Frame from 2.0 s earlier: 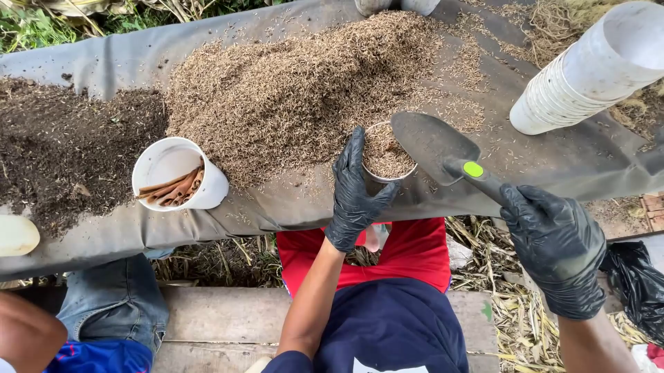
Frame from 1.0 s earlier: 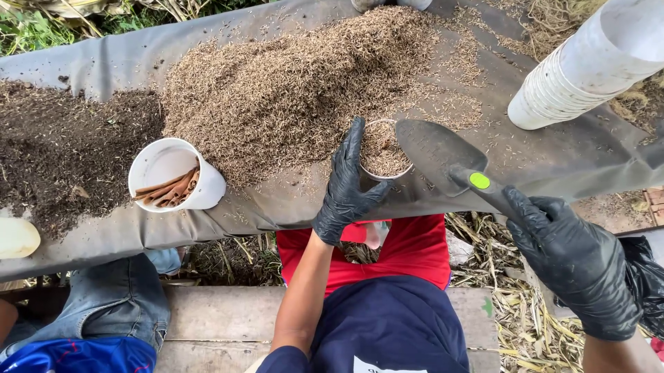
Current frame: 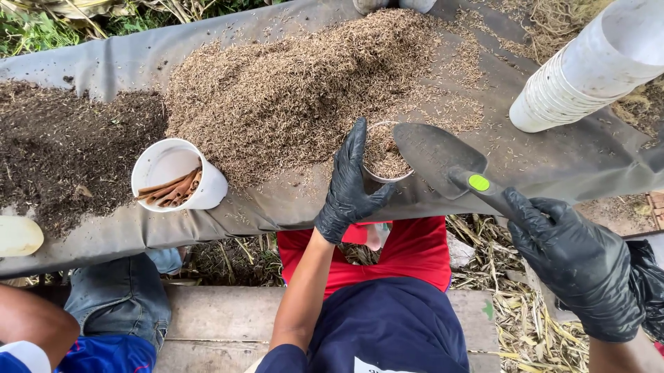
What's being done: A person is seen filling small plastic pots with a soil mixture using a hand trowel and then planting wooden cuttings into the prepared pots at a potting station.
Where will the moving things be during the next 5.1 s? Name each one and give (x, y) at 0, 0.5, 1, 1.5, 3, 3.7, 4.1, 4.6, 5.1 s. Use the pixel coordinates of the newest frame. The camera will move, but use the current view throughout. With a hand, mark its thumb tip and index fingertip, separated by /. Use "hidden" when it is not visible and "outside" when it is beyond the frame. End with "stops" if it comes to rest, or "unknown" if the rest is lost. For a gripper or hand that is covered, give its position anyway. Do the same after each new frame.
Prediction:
gray hand trowel with green accents: (470, 179) (473, 154) (437, 127) (477, 152) (491, 167) (488, 151) (484, 154) (467, 159) (476, 154)
left hand: (397, 177)/(363, 129) (389, 172)/(350, 125) (382, 178)/(349, 129) (395, 168)/(341, 122) (402, 165)/(344, 117) (400, 166)/(354, 115) (407, 167)/(350, 113) (408, 164)/(352, 112) (405, 163)/(357, 115)
right hand: (513, 226)/(527, 196) (507, 188)/(497, 160) (471, 155)/(469, 129) (526, 193)/(523, 160) (554, 198)/(545, 171) (553, 187)/(550, 164) (565, 189)/(523, 161) (528, 196)/(507, 170) (524, 198)/(545, 172)

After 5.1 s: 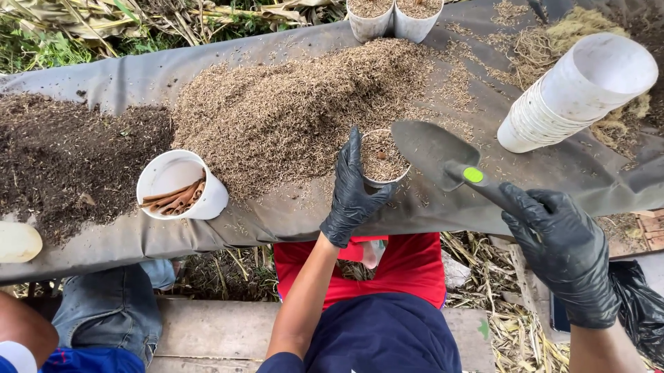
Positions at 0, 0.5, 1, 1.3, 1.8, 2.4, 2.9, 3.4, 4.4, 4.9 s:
gray hand trowel with green accents: (466, 172) (463, 173) (457, 174) (450, 169) (450, 158) (458, 164) (467, 155) (455, 146) (454, 148) (448, 148)
left hand: (400, 179)/(356, 133) (393, 180)/(356, 133) (387, 182)/(356, 131) (397, 181)/(358, 132) (388, 179)/(362, 131) (364, 187)/(379, 139) (392, 185)/(384, 119) (391, 188)/(391, 125) (385, 194)/(382, 131) (375, 201)/(378, 135)
right hand: (511, 214)/(530, 190) (511, 219)/(509, 186) (503, 218)/(501, 190) (497, 207)/(495, 180) (503, 192)/(492, 163) (507, 196)/(508, 175) (501, 190)/(511, 170) (476, 179)/(486, 160) (460, 180)/(470, 159) (374, 206)/(387, 157)

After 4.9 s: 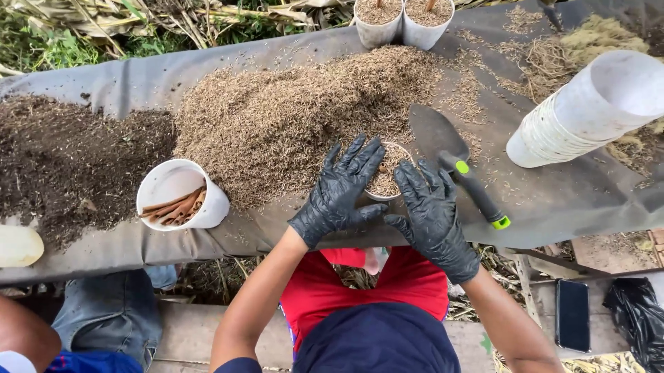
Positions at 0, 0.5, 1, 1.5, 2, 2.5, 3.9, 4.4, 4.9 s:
left hand: (381, 218)/(386, 150) (383, 188)/(381, 132) (389, 221)/(385, 148) (387, 208)/(387, 153) (387, 205)/(382, 146) (389, 209)/(392, 137) (394, 214)/(380, 156) (388, 210)/(376, 158) (380, 209)/(385, 187)
right hand: (380, 221)/(394, 171) (385, 209)/(394, 156) (393, 204)/(392, 155) (394, 209)/(404, 155) (388, 203)/(385, 159) (391, 201)/(399, 143) (381, 216)/(389, 160) (387, 221)/(399, 168) (382, 209)/(382, 186)

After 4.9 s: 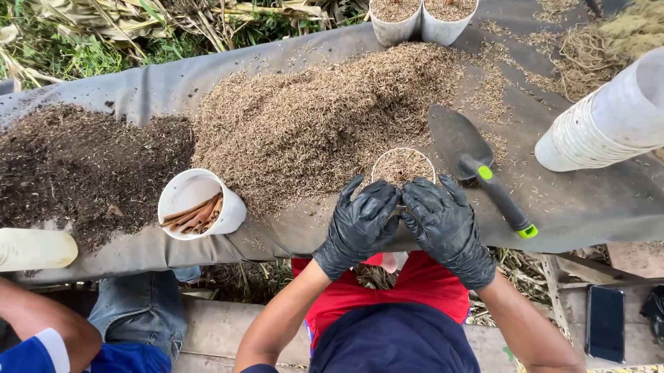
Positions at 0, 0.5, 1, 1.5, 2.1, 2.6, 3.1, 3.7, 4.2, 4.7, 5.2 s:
gray hand trowel with green accents: (480, 169) (480, 169) (480, 169) (480, 169) (480, 169) (480, 169) (480, 169) (480, 169) (483, 170) (539, 204) (467, 155)
left hand: (397, 217)/(402, 195) (404, 219)/(405, 190) (401, 217)/(401, 158) (407, 216)/(407, 151) (402, 206)/(397, 161) (405, 209)/(396, 167) (405, 212)/(394, 161) (413, 227)/(395, 157) (412, 192)/(394, 149) (407, 192)/(392, 150) (401, 212)/(370, 168)
right hand: (399, 216)/(400, 193) (397, 217)/(409, 172) (392, 217)/(402, 156) (399, 216)/(405, 163) (401, 222)/(415, 169) (403, 214)/(414, 169) (397, 220)/(407, 159) (420, 205)/(438, 151) (482, 185)/(494, 164) (551, 218)/(546, 194) (472, 166)/(459, 148)

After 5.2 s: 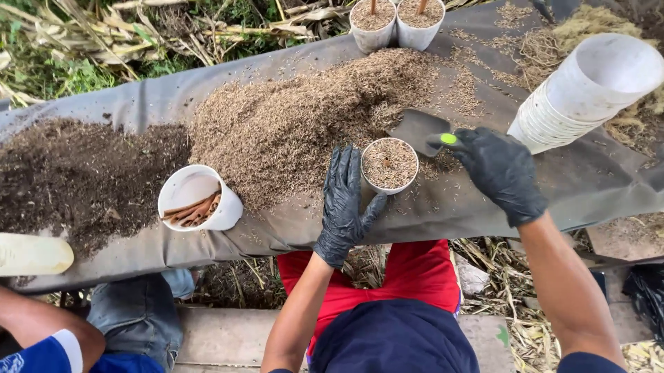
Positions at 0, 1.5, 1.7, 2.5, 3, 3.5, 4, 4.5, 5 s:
gray hand trowel with green accents: (442, 139) (477, 146) (478, 150) (471, 144) (477, 132) (465, 135) stops
left hand: (386, 193)/(355, 153) (404, 181)/(366, 135) (391, 188)/(369, 135) (402, 189)/(363, 137) (396, 193)/(370, 140) (387, 186)/(380, 150) (401, 190)/(391, 133) (391, 185)/(387, 139) (392, 193)/(389, 142)
right hand: (447, 148)/(434, 134) (497, 159)/(496, 135) (498, 161)/(496, 137) (492, 149)/(491, 132) (496, 140)/(500, 121) (474, 149)/(478, 134) (410, 175)/(411, 135) (400, 188)/(397, 146) (402, 190)/(400, 144)

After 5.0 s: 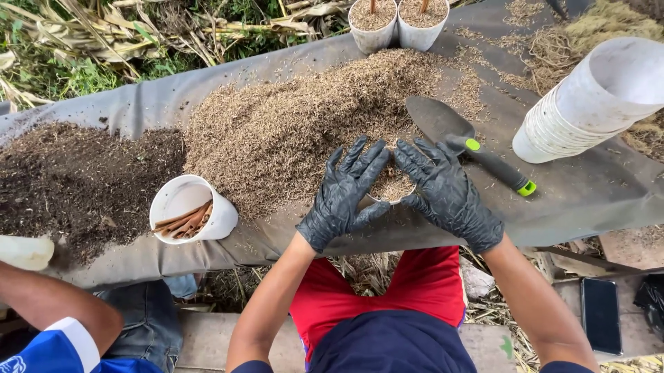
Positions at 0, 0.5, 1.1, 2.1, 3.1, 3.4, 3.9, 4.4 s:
left hand: (390, 207)/(387, 153) (391, 213)/(383, 153) (392, 217)/(387, 161) (387, 212)/(383, 158) (395, 208)/(388, 150) (394, 208)/(390, 154) (393, 210)/(388, 156) (398, 217)/(390, 161)
right hand: (401, 205)/(398, 157) (400, 211)/(402, 156) (395, 214)/(389, 157) (399, 202)/(389, 154) (399, 194)/(388, 145) (399, 209)/(388, 161) (398, 216)/(393, 162) (397, 212)/(394, 162)

